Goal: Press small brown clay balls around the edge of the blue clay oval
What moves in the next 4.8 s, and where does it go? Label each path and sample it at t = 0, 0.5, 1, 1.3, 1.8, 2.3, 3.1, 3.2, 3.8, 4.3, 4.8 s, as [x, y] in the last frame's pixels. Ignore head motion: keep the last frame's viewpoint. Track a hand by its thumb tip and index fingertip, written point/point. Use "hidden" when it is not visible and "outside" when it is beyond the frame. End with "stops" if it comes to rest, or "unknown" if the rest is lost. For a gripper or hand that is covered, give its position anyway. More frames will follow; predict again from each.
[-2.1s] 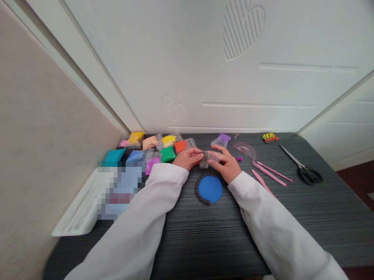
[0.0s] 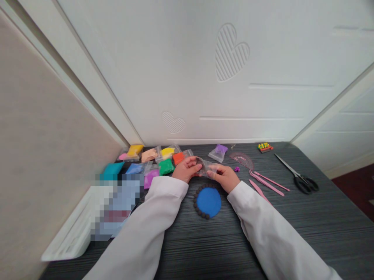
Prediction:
right hand: [208, 173]/[204, 170] [209, 171]/[204, 166] [207, 174]/[202, 173] [209, 172]/[206, 169] [222, 161]/[219, 160] [217, 165]/[213, 164] [211, 170]/[210, 169] [215, 166]/[214, 167] [231, 155]/[230, 168] [225, 160]/[223, 164] [218, 168]/[220, 163]

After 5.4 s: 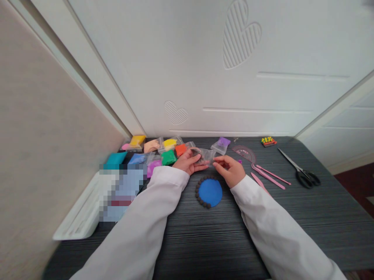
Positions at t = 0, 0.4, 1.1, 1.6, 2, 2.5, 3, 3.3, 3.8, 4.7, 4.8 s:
small piece of brown clay: hidden hidden hidden [226, 155] [226, 156] hidden hidden hidden [233, 181] hidden hidden
left hand: [202, 156]/[199, 152] [201, 155]/[198, 151] [202, 154]/[196, 144] [201, 158]/[200, 148] [201, 158]/[200, 149] [201, 157]/[200, 150] [200, 156]/[200, 151] [200, 156]/[201, 151] [199, 155]/[201, 151] [197, 155]/[197, 150] [198, 155]/[198, 150]
right hand: [214, 164]/[214, 159] [215, 163]/[215, 159] [227, 156]/[223, 151] [229, 155]/[229, 155] [229, 157]/[227, 152] [258, 180]/[262, 193] [232, 188]/[230, 175] [227, 194]/[229, 174] [234, 199]/[234, 179] [231, 203]/[229, 181] [232, 204]/[230, 180]

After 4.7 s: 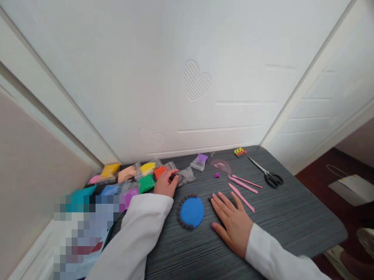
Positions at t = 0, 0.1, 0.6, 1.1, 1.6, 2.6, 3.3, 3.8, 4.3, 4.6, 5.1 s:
right hand: [214, 218]/[210, 196] [214, 219]/[211, 195] [213, 219]/[209, 197] [211, 210]/[206, 192] [211, 202]/[205, 187] [213, 205]/[207, 188] [210, 206]/[207, 186] [209, 208]/[207, 188] [210, 214]/[207, 191] [212, 227]/[208, 200] [209, 215]/[206, 192]

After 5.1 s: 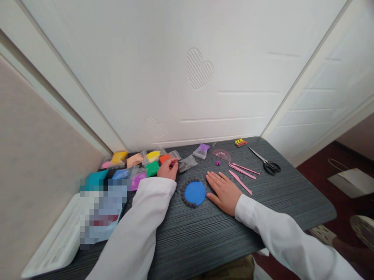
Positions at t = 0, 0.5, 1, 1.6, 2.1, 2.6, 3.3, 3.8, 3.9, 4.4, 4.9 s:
left hand: [177, 163]/[178, 159] [177, 162]/[178, 158] [177, 162]/[178, 158] [177, 163]/[178, 159] [177, 163]/[178, 159] [177, 163]/[178, 159] [178, 163]/[179, 160] [188, 169]/[185, 161] [188, 170]/[185, 161] [181, 165]/[181, 158] [183, 165]/[182, 159]
right hand: [209, 196]/[206, 178] [218, 183]/[212, 174] [215, 195]/[213, 178] [215, 197]/[214, 178] [216, 195]/[216, 177] [222, 186]/[222, 185] [216, 194]/[216, 178] [217, 185]/[217, 177] [218, 182]/[216, 177] [215, 189]/[213, 174] [215, 188]/[212, 173]

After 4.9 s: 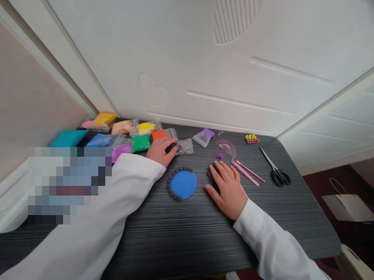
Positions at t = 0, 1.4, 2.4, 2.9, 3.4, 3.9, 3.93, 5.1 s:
small piece of brown clay: hidden [201, 188] [213, 179] [210, 178] [210, 178] [210, 179] [210, 179] hidden
left hand: [177, 149]/[178, 141] [176, 149]/[178, 142] [176, 148]/[178, 143] [176, 148]/[177, 139] [182, 177]/[185, 161] [179, 176]/[184, 160] [179, 175]/[184, 160] [185, 171]/[186, 168]
right hand: [209, 187]/[210, 168] [210, 201]/[200, 193] [212, 187]/[209, 178] [211, 187]/[211, 171] stops

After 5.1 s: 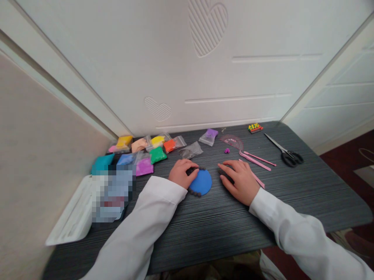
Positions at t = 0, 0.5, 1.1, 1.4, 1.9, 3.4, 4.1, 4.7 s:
pink plastic clay knife: [258, 181] [258, 181] [258, 181] [258, 181] [258, 181] [248, 167] [243, 169] [233, 182]
left hand: [198, 170]/[199, 167] [201, 170]/[201, 166] [197, 166]/[197, 161] [196, 165]/[197, 161] [196, 165]/[197, 161] [194, 164]/[195, 160] stops
right hand: [224, 178]/[218, 166] [220, 183]/[218, 166] [220, 187]/[219, 167] [221, 187]/[220, 167] [221, 187]/[220, 168] [249, 161]/[249, 160] [243, 168]/[241, 164] [234, 185]/[231, 179]

